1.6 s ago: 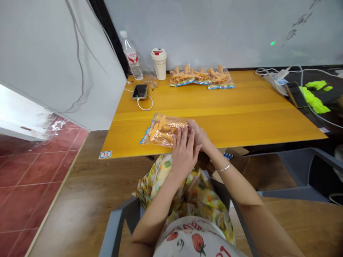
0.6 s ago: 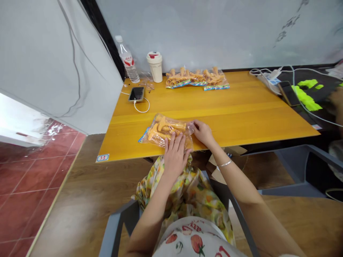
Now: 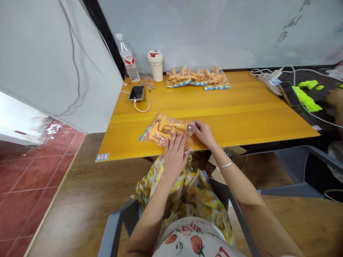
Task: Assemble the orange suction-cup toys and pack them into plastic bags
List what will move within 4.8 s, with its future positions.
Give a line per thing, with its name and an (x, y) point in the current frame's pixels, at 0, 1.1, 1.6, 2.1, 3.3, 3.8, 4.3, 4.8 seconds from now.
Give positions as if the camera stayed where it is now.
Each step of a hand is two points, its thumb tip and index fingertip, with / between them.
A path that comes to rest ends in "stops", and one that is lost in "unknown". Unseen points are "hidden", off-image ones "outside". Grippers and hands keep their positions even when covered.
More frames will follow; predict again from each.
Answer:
clear bag of assembled orange toys: (167, 131) (169, 131) (172, 113) (174, 122) (175, 128) (175, 129) stops
right hand: (191, 124)/(191, 128) (193, 124)/(192, 127) (179, 128)/(177, 131) (169, 142)/(163, 141) (197, 142)/(194, 143) (197, 141)/(194, 143) (194, 137)/(194, 142) (192, 137)/(194, 142)

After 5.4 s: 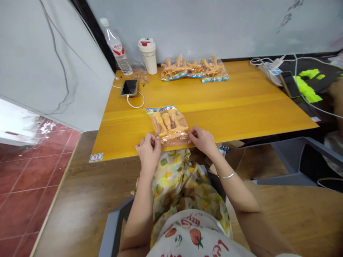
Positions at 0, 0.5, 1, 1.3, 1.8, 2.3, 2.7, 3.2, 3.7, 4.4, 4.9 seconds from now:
clear bag of assembled orange toys: (170, 126) (168, 125) (167, 125) (168, 125) (168, 125) (168, 125) (167, 126) (168, 126) (168, 106) (169, 91) (169, 92)
left hand: (157, 138)/(155, 143) (157, 139)/(156, 143) (157, 139)/(155, 144) (157, 138)/(154, 144) (153, 137)/(150, 140) (158, 138)/(155, 141) (157, 139)/(156, 143) (156, 139)/(156, 143) (159, 116)/(159, 119) (161, 98)/(159, 101) (160, 98)/(159, 101)
right hand: (190, 133)/(190, 137) (180, 130)/(188, 131) (182, 128)/(186, 130) (188, 128)/(189, 128) (189, 129)/(189, 127) (190, 129)/(189, 127) (190, 129)/(189, 127) (190, 129)/(189, 127) (187, 110)/(186, 108) (185, 97)/(183, 96) (183, 97)/(182, 97)

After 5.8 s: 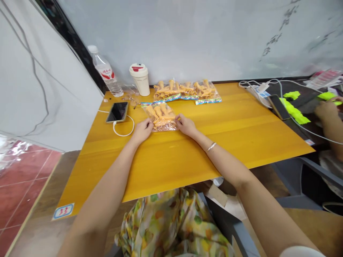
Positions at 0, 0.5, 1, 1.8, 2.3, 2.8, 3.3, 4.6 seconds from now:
right hand: (177, 122)/(175, 120) (176, 121)/(175, 121) (176, 122)/(174, 121) (177, 121)/(176, 120) (178, 120)/(177, 119) (175, 123)/(176, 124) (176, 127)/(180, 128) (180, 125)/(182, 129)

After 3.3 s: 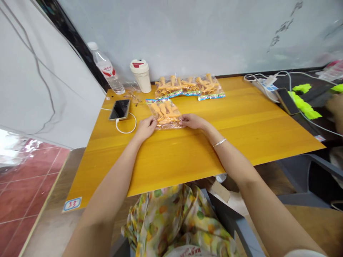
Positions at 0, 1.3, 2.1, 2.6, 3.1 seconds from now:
left hand: (155, 121)/(155, 125) (156, 121)/(156, 125) (156, 121)/(156, 125) (157, 120)/(156, 120) (165, 123)/(167, 113)
right hand: (178, 124)/(182, 125) (182, 122)/(184, 126) (180, 120)/(184, 126) (180, 119)/(185, 125) (179, 112)/(177, 118)

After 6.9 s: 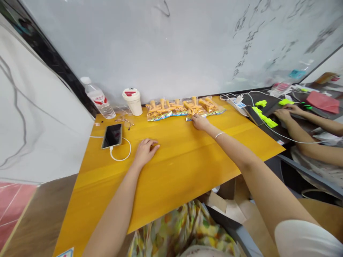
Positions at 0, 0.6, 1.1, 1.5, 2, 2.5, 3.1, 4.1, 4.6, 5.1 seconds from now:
clear plastic bag with blue header: (196, 109) (195, 109) (193, 124) (180, 161) (180, 161) (180, 161) (171, 154) (158, 152) (160, 152) (162, 152)
bunch of orange toy parts: (196, 108) (195, 108) (193, 121) (179, 161) (179, 161) (179, 161) (170, 155) (160, 152) stops
clear bag of orange toy parts: (179, 108) (179, 108) (179, 108) (179, 108) (177, 117) (176, 111) stops
left hand: (158, 145)/(157, 144) (158, 145)/(158, 144) (158, 144)/(158, 144) (139, 136)/(147, 138) (149, 139)/(153, 143) (157, 144)/(156, 147) (146, 141)/(144, 142) (136, 134)/(135, 138) (134, 135)/(134, 139) (137, 136)/(136, 139)
right hand: (195, 121)/(192, 119) (190, 124)/(186, 121) (178, 138)/(177, 140) (166, 141)/(159, 138) (185, 127)/(185, 125) (189, 114)/(189, 110) (191, 146)/(187, 141) (168, 146)/(162, 142) (166, 148)/(163, 147) (163, 149)/(161, 145)

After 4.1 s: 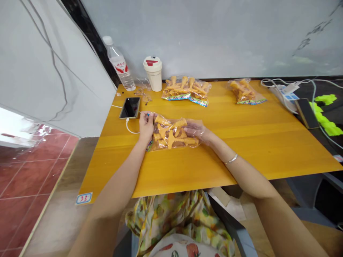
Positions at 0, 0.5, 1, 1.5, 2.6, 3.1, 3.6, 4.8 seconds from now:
clear plastic bag with blue header: (171, 133) (174, 134) (176, 135) (167, 129) (140, 98) (173, 94) (201, 90) (201, 90)
bunch of orange toy parts: (174, 134) (176, 135) (176, 136) (181, 133) (187, 132) (186, 131) (186, 131) (183, 134)
left hand: (152, 110)/(151, 115) (149, 111)/(149, 115) (153, 112)/(151, 115) (143, 110)/(142, 111) (101, 112)/(110, 103) unknown
right hand: (184, 130)/(178, 124) (182, 131)/(177, 129) (178, 132)/(176, 127) (183, 128)/(185, 124) (193, 118)/(195, 115) (194, 118)/(195, 112) (194, 118)/(195, 110) (199, 102)/(199, 99)

